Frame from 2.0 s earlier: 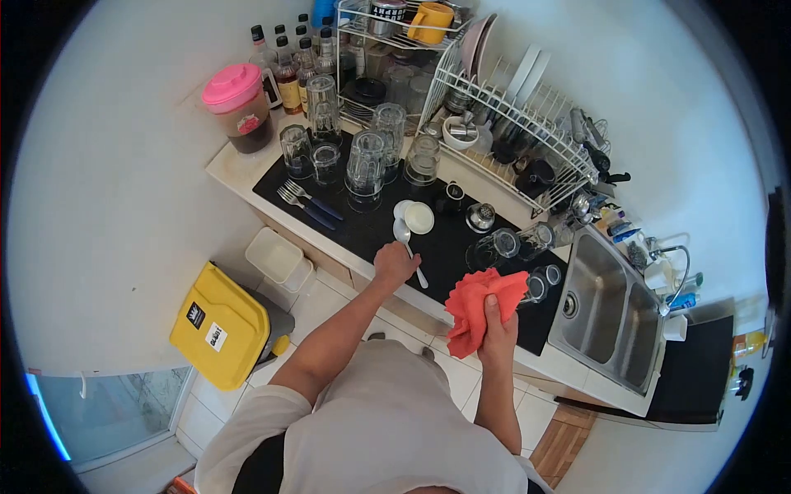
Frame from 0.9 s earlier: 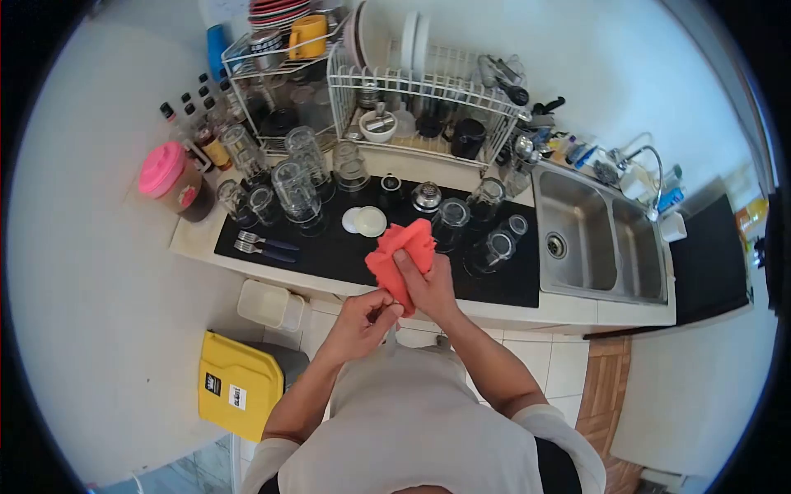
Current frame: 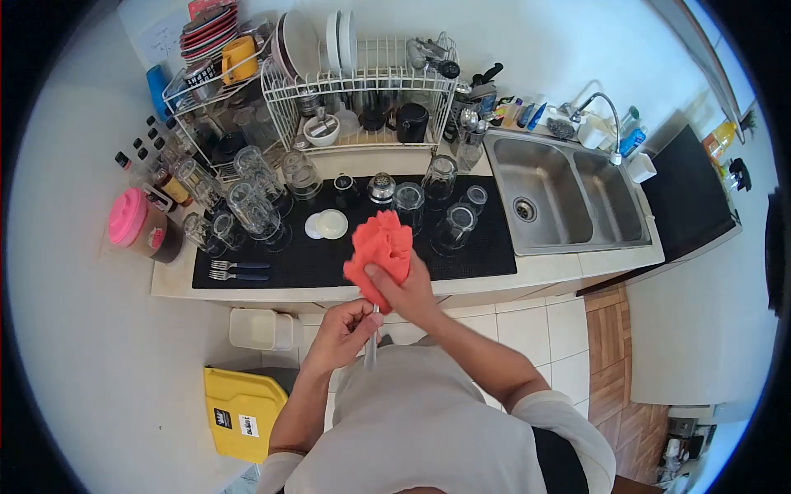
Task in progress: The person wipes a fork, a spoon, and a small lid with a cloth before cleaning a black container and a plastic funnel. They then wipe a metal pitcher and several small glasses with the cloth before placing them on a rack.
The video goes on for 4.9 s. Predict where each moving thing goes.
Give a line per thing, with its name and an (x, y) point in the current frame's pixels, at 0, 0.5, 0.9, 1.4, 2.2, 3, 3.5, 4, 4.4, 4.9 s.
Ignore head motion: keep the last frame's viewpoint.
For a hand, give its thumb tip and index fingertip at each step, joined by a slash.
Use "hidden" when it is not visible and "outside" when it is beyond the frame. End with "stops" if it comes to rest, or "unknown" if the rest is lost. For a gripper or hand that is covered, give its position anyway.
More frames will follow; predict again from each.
red cloth: (379, 253) (448, 273) (488, 321) (512, 341) (451, 355) (312, 288) (289, 296) (301, 287) stops
metal spoon: (374, 316) (433, 330) (473, 369) (489, 389) (459, 396) (295, 253) (249, 279) (237, 267) stops
left hand: (379, 315)/(381, 321) (445, 333)/(437, 336) (485, 379)/(480, 385) (501, 400)/(495, 409) (468, 398)/(462, 402) (257, 298)/(267, 298) (240, 280)/(247, 280) (229, 267)/(235, 270) (230, 268)/(236, 272) (225, 276)/(231, 279)
right hand: (372, 267)/(375, 251) (438, 278)/(442, 267) (508, 301)/(486, 285) (520, 338)/(505, 327) (464, 348)/(454, 330) (302, 288)/(305, 287) (279, 296)/(290, 296) (292, 280)/(299, 283) stops

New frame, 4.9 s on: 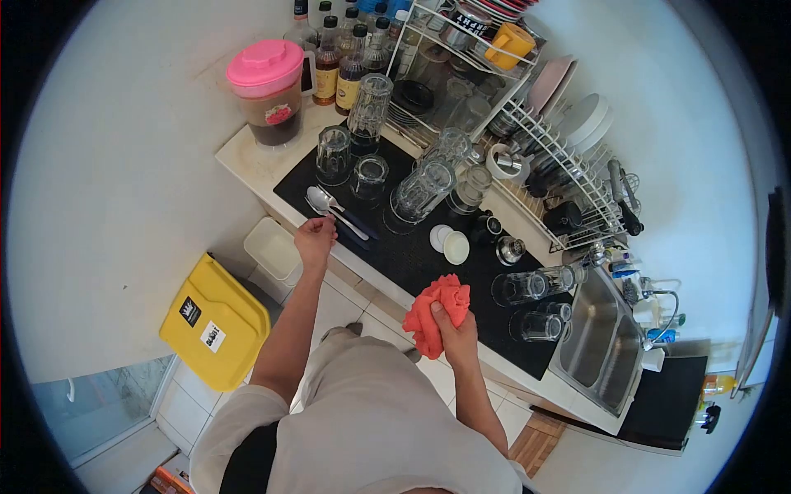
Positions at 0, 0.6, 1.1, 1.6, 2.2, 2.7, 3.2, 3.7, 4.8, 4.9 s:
red cloth: (436, 312) (468, 318) (496, 348) (494, 342) (462, 300) (473, 306) (489, 305) (496, 311) stops
cream round lid: (456, 247) (456, 247) hidden hidden hidden (439, 316) (475, 304) (471, 296) (474, 303) (482, 305)
left hand: (330, 216)/(332, 223) (408, 276)/(401, 273) (456, 263)/(473, 243) (456, 268)/(470, 251) (453, 283)/(466, 280) (448, 296)/(462, 294) (477, 319)/(476, 313) (465, 313)/(462, 318) (464, 313)/(464, 305) (470, 314)/(470, 308)
right hand: (438, 303)/(434, 301) (473, 311)/(470, 305) (508, 342)/(506, 331) (504, 337)/(502, 326) (457, 311)/(472, 291) (461, 321)/(483, 296) (468, 314)/(483, 299) (487, 314)/(503, 299) (493, 310)/(494, 300) (493, 308)/(495, 297)

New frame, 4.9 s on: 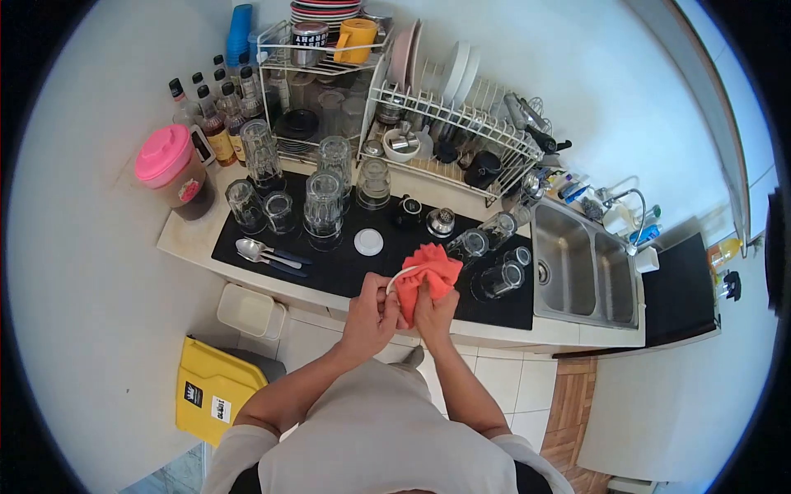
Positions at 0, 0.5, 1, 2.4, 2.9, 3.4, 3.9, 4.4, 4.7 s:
red cloth: (425, 278) (435, 308) (443, 312) (436, 285) (446, 290) (447, 287) (447, 287) (443, 297) (441, 298)
cream round lid: (402, 283) (352, 279) (342, 279) (348, 272) stops
small white round lid: (368, 242) (368, 242) (368, 242) hidden (430, 287) (434, 291) (431, 282) (426, 298) (423, 307)
left hand: (395, 295)/(391, 289) (334, 290)/(333, 265) (338, 298)/(344, 273) (417, 283)/(427, 282) (423, 303)/(426, 288) (423, 305)/(429, 271) (423, 296)/(425, 266) (419, 301)/(425, 285) (421, 303)/(425, 278)
right hand: (419, 282)/(420, 270) (448, 292)/(432, 289) (458, 299)/(444, 293) (431, 307)/(444, 275) (433, 297)/(437, 285) (436, 290)/(440, 273) (432, 288)/(439, 272) (438, 296)/(438, 279) (436, 306)/(434, 291)

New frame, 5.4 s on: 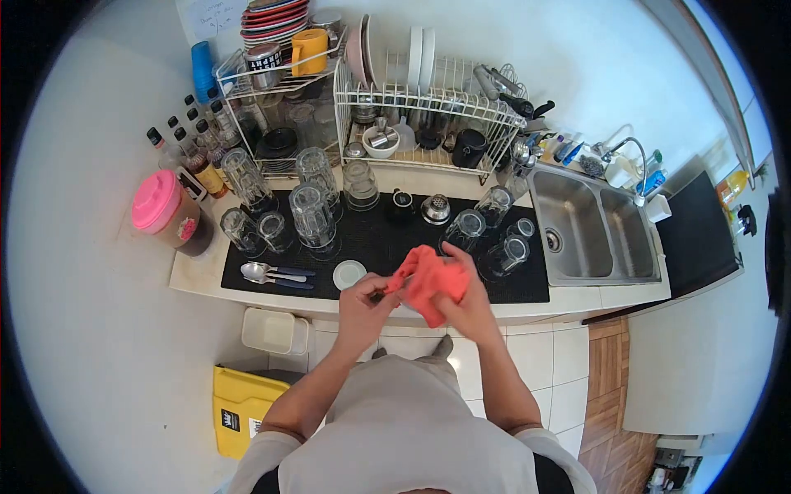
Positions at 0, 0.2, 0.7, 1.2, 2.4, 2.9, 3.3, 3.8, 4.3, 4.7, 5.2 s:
red cloth: (429, 282) (429, 284) (424, 281) (439, 291) (459, 315) (524, 286) (585, 270) (609, 275) (615, 275) (593, 264) (495, 269)
small white round lid: (405, 285) (413, 305) (399, 296) (426, 295) (354, 270) (356, 261) hidden hidden hidden hidden (352, 263)
round black container cap: (428, 140) (428, 140) (428, 140) (428, 140) (428, 140) (428, 140) (428, 140) (435, 139) (433, 134) (462, 154) (471, 285)
left hand: (400, 296)/(400, 289) (407, 297)/(408, 287) (409, 294)/(403, 289) (418, 309)/(406, 297) (366, 281)/(348, 252) (382, 253)/(366, 240) (453, 163)/(446, 150) (436, 146)/(439, 130) (436, 143)/(436, 120) (475, 167)/(471, 135) (478, 305)/(486, 267)
right hand: (435, 289)/(444, 250) (432, 289)/(430, 267) (425, 287)/(427, 273) (439, 292)/(434, 286) (469, 297)/(460, 295) (532, 278)/(522, 274) (592, 265)/(584, 256) (621, 270)/(610, 266) (629, 268)/(617, 262) (613, 260)/(597, 248) (494, 263)/(480, 256)

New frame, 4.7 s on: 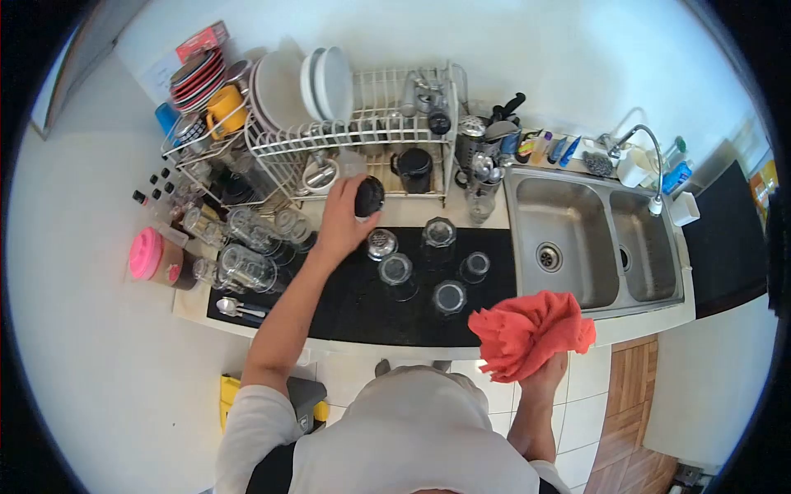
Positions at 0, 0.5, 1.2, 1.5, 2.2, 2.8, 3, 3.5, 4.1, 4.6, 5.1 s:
red cloth: (530, 333) (364, 344) (429, 391) (491, 386) (484, 406) (479, 413) (476, 409) (510, 392) (520, 401) (498, 394) (490, 398)
round black container cap: (368, 196) (336, 358) (394, 412) (453, 401) (454, 415) (446, 428) (454, 401) (471, 408) (450, 375) (459, 398) (452, 388)
left hand: (378, 212)/(365, 177) (341, 379)/(327, 352) (397, 432)/(387, 410) (454, 440)/(455, 406) (444, 419)/(454, 397) (422, 434)/(443, 422) (421, 428)/(446, 408) (449, 433)/(458, 414) (422, 402)/(447, 379) (443, 403)/(457, 395) (449, 410)/(448, 371)
right hand: (558, 333)/(547, 307) (360, 340)/(353, 327) (428, 395)/(424, 376) (494, 387)/(486, 363) (483, 411)/(473, 393) (486, 419)/(480, 406) (470, 412)/(480, 385) (509, 399)/(504, 380) (532, 402)/(516, 387) (497, 398)/(489, 384) (475, 411)/(476, 394)

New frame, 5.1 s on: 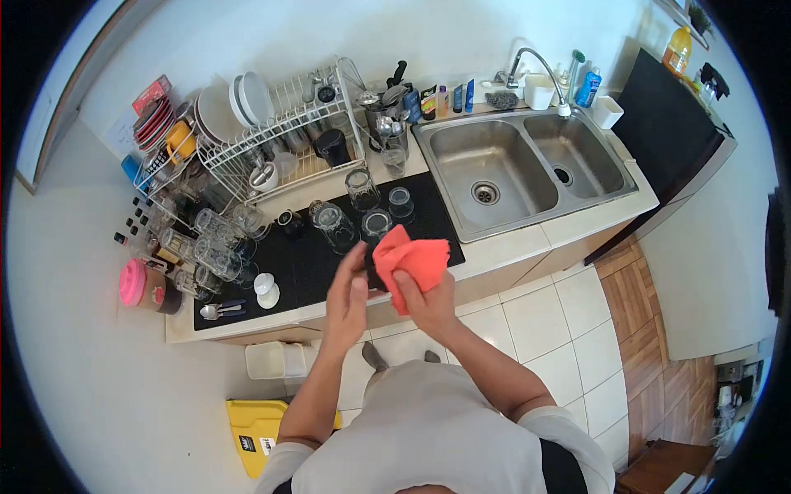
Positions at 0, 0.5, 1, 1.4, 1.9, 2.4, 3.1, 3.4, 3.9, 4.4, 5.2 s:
red cloth: (409, 261) (451, 257) (396, 291) (415, 295) (388, 285) (389, 301) (405, 292) (393, 313) (408, 278) (401, 289) (405, 305)
round black container cap: (377, 268) (354, 285) (377, 283) (351, 273) (373, 280) (367, 272) (376, 276) (371, 278) (385, 297) (375, 304) (370, 274)
left hand: (370, 274)/(360, 243) (331, 273)/(365, 249) (350, 262)/(390, 257) (333, 261)/(363, 243) (356, 264)/(383, 257) (343, 254)/(381, 242) (349, 261)/(391, 259) (324, 270)/(383, 257) (352, 266)/(396, 268) (362, 259)/(402, 281) (338, 254)/(370, 240)
right hand: (397, 274)/(397, 263) (477, 245)/(462, 234) (393, 321)/(388, 298) (427, 281)/(411, 273) (400, 305)/(391, 281) (394, 302)/(379, 287) (404, 298)/(397, 284) (403, 311)/(386, 303) (415, 293)/(398, 276) (411, 294)/(398, 278) (408, 294)/(400, 274)

